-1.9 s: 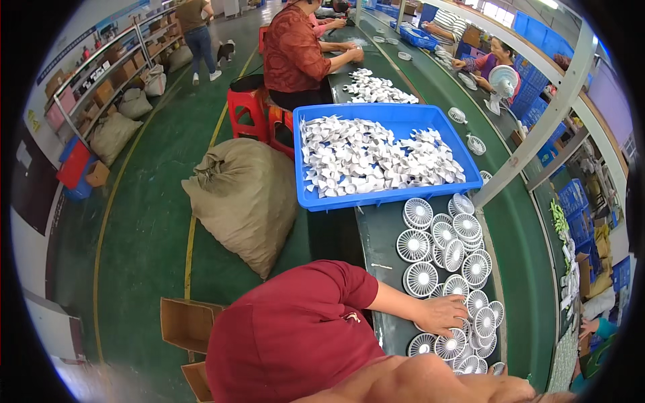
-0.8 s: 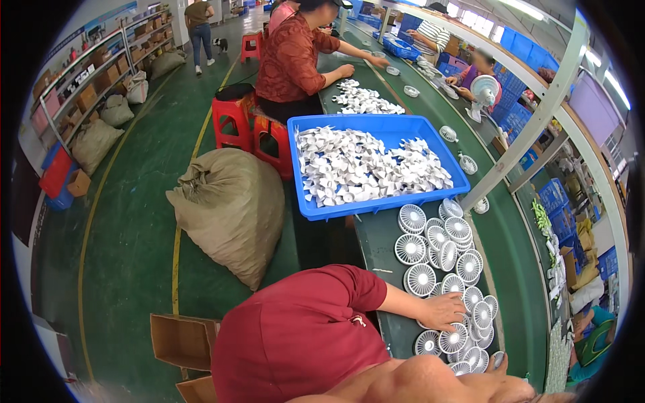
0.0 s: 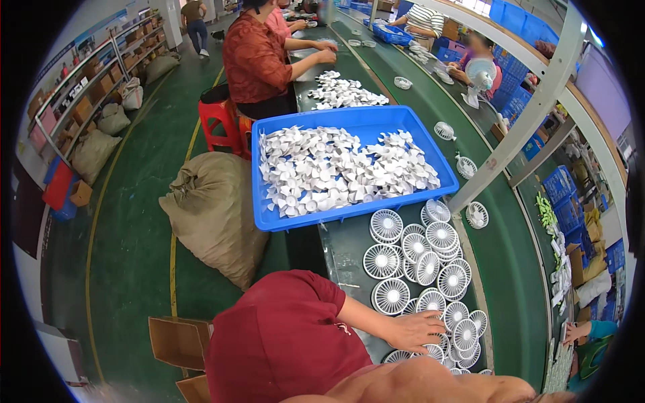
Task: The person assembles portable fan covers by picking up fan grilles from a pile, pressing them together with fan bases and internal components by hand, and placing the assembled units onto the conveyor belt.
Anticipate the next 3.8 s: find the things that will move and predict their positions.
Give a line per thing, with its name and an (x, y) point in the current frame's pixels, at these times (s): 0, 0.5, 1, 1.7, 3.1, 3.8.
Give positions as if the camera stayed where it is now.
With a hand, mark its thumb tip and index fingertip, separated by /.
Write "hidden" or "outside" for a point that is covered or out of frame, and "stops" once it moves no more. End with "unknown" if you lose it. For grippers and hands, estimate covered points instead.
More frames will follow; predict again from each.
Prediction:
white fan base with circuit board: (477, 215) (477, 215) (477, 215) (477, 215) (480, 260) (492, 269)
round white fan grille: (486, 374) hidden hidden (486, 379) (487, 265) (502, 269)
left hand: (422, 353)/(436, 340) (421, 353)/(435, 341) (422, 352)/(436, 339) (421, 352)/(437, 341) (484, 256)/(488, 241) (495, 283)/(510, 247)
right hand: (468, 380)/(484, 379) (470, 376)/(489, 373) (473, 372)/(491, 369) (477, 378)/(494, 373) (481, 269)/(491, 249) (501, 287)/(496, 264)

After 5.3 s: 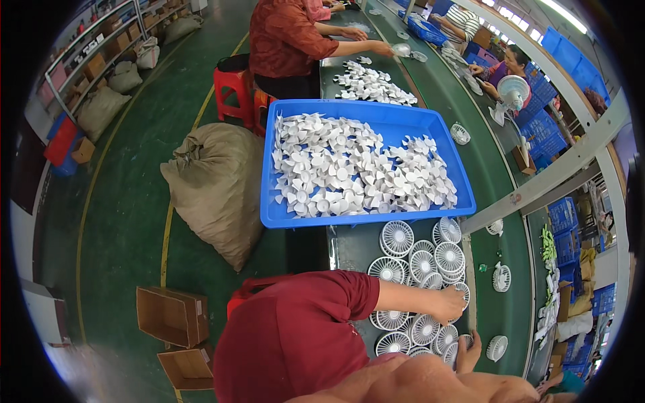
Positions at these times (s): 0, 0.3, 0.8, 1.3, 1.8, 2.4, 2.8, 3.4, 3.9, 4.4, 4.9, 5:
white fan base with circuit board: (501, 278) (501, 278) (501, 278) (501, 278) (502, 305) (500, 284) (488, 287) (499, 309) (502, 361) (502, 361) hidden hidden
white fan base with circuit board: (494, 226) (494, 226) (494, 226) (494, 226) (494, 226) (494, 226) (494, 226) (494, 226) (494, 226) (494, 226) (494, 226) (501, 302)
round white fan grille: (465, 343) (463, 343) (489, 333) (508, 307) (506, 306) (507, 289) (496, 293) (499, 313) (505, 360) (505, 360) hidden hidden
round white fan grille: hidden hidden hidden hidden hidden hidden hidden (467, 346) (471, 350) (513, 302) (509, 298) (515, 296)
left hand: (440, 326)/(446, 315) (437, 327)/(444, 316) (437, 324)/(445, 315) (435, 332)/(441, 321) (450, 326)/(456, 312) (490, 306)/(502, 266) (489, 295)/(498, 277) (479, 290)/(491, 267) (477, 289)/(485, 282) (475, 299)/(482, 293) (479, 299)/(484, 293) (477, 301)/(480, 296)
right hand: (458, 340)/(472, 332) (458, 348)/(472, 341) (489, 331)/(496, 326) (508, 312)/(514, 305) (500, 305)/(508, 301) (501, 304)/(498, 284) (494, 309)/(493, 284) (507, 311)/(503, 305) (445, 354)/(464, 344) (505, 299)/(517, 296) (501, 298)/(513, 291) (508, 296)/(515, 291)

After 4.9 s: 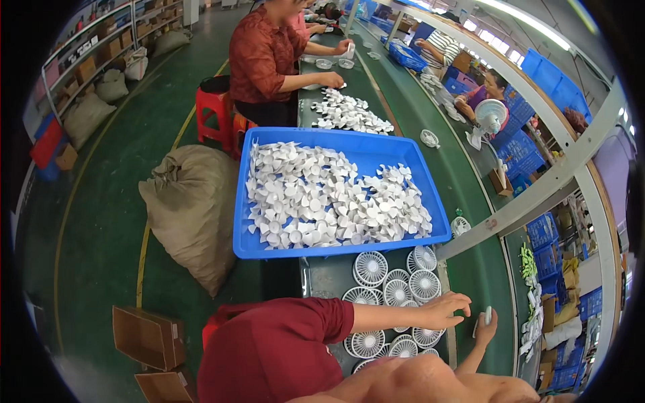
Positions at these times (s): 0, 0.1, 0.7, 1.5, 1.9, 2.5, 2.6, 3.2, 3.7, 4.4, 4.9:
white fan base with circuit board: (479, 325) (480, 321) (472, 311) (466, 315) (467, 311) (472, 311) (474, 320) (466, 313) (468, 315) (468, 327) (464, 313)
round white fan grille: (489, 315) (494, 314) (485, 325) (464, 318) (466, 315) (477, 311) (478, 323) (469, 316) (475, 315) (475, 328) (470, 316)
left hand: (456, 321)/(462, 314) (454, 323)/(457, 317) (467, 297)/(473, 298) (474, 293)/(476, 299) (471, 300)/(477, 293) (470, 319)/(476, 303) (471, 330)/(478, 315) (470, 308)/(476, 300) (469, 323)/(473, 309) (468, 336)/(473, 320) (458, 304)/(465, 304)
right hand: (481, 315)/(492, 308) (488, 313)/(494, 307) (488, 325)/(491, 314) (450, 323)/(483, 302) (462, 327)/(483, 300) (482, 325)/(471, 306) (488, 325)/(472, 307) (471, 327)/(466, 308) (481, 325)/(467, 307) (475, 335)/(461, 313) (453, 321)/(468, 306)

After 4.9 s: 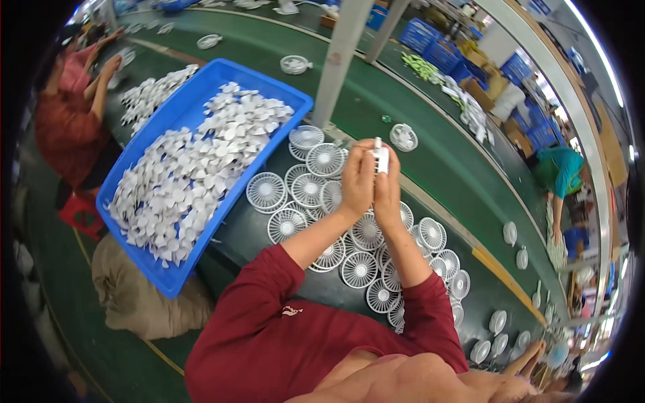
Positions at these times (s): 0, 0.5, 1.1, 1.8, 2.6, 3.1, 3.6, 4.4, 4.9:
white fan base with circuit board: (378, 159) (441, 178) (489, 229) stops
white fan base with circuit board: (403, 137) (403, 137) (403, 137) (403, 137) (371, 162) (367, 171) (363, 176) (356, 199) (397, 168)
round white fan grille: (384, 160) (445, 178) (491, 228) stops
round white fan grille: hidden (431, 234) (434, 222) (425, 146) (377, 163) (385, 164) (389, 154) (398, 167) (411, 167)
left hand: (367, 154)/(375, 147) (391, 193)/(389, 181) (389, 191)/(388, 181) (395, 187)/(393, 179) (371, 143)/(377, 136) (381, 157)/(376, 137) (393, 171)/(382, 143) (393, 165)/(389, 147) (391, 173)/(384, 151)
right hand: (377, 173)/(383, 146) (433, 172)/(447, 168) (419, 229)/(430, 206) (418, 149)/(429, 138) (377, 179)/(385, 137) (412, 177)/(400, 140) (419, 152)/(390, 143) (413, 159)/(387, 139) (417, 158)/(410, 150)

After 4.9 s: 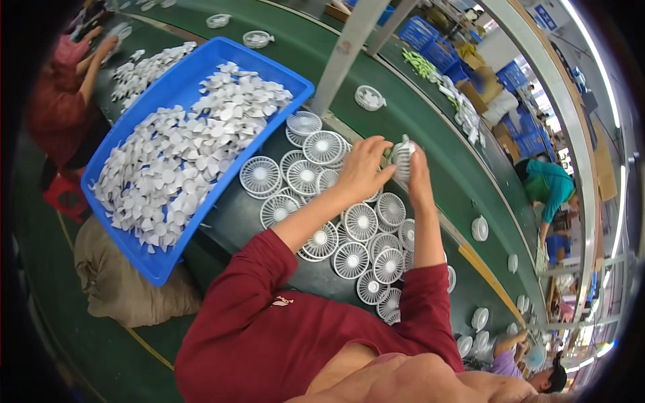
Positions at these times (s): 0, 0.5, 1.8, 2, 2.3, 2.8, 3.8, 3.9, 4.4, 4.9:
white fan base with circuit board: (402, 161) (492, 275) stops
white fan base with circuit board: (369, 98) (369, 98) (387, 128) (374, 139) (370, 151) (383, 141) (407, 147) (421, 165) (474, 244) (474, 244)
round white fan grille: (408, 161) (493, 277) stops
round white fan grille: hidden (360, 183) (392, 121) (386, 134) (379, 146) (395, 135) (412, 143) (426, 161) (477, 245) (477, 245)
left hand: (389, 165)/(385, 143) (350, 144)/(349, 133) (358, 145)/(350, 134) (363, 125)/(361, 128) (365, 119)/(375, 126) (384, 140)/(382, 125) (404, 169)/(405, 156) (427, 206)/(441, 199) outside outside
right hand: (414, 153)/(407, 145) (364, 196)/(372, 163) (387, 126)/(393, 117) (379, 144)/(385, 121) (362, 163)/(380, 127) (399, 145)/(393, 124) (413, 143)/(417, 133) (422, 160)/(430, 148) (387, 200)/(393, 187) (383, 198)/(390, 184)

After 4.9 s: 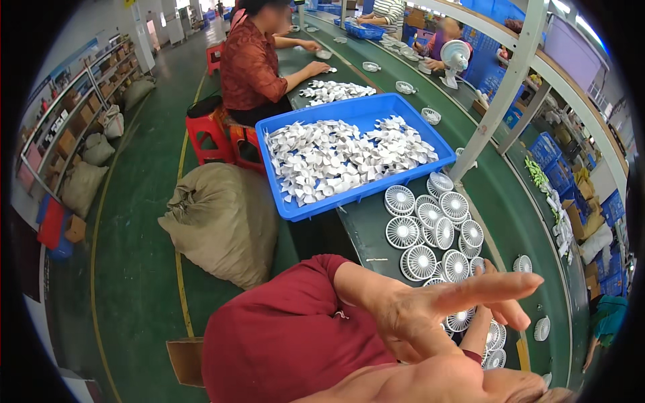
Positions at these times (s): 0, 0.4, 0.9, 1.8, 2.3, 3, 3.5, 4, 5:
round white fan grille: (478, 267) (478, 271) (472, 265) (489, 335) (479, 323) (501, 277) stops
left hand: (412, 382)/(451, 383) (391, 386)/(477, 370) (423, 335)/(442, 332) (419, 356)/(450, 348) (429, 365)/(453, 365) (418, 370)/(430, 368) (422, 365)/(437, 364) (422, 367)/(434, 364) (427, 362)/(430, 361)
right hand: (475, 269)/(485, 260) (477, 271)/(486, 263) (469, 265)/(481, 256) (483, 334)/(501, 322) (479, 318)/(497, 312) (495, 297)/(512, 283) (493, 281)/(505, 273) (498, 278)/(505, 275) (499, 278)/(505, 275)

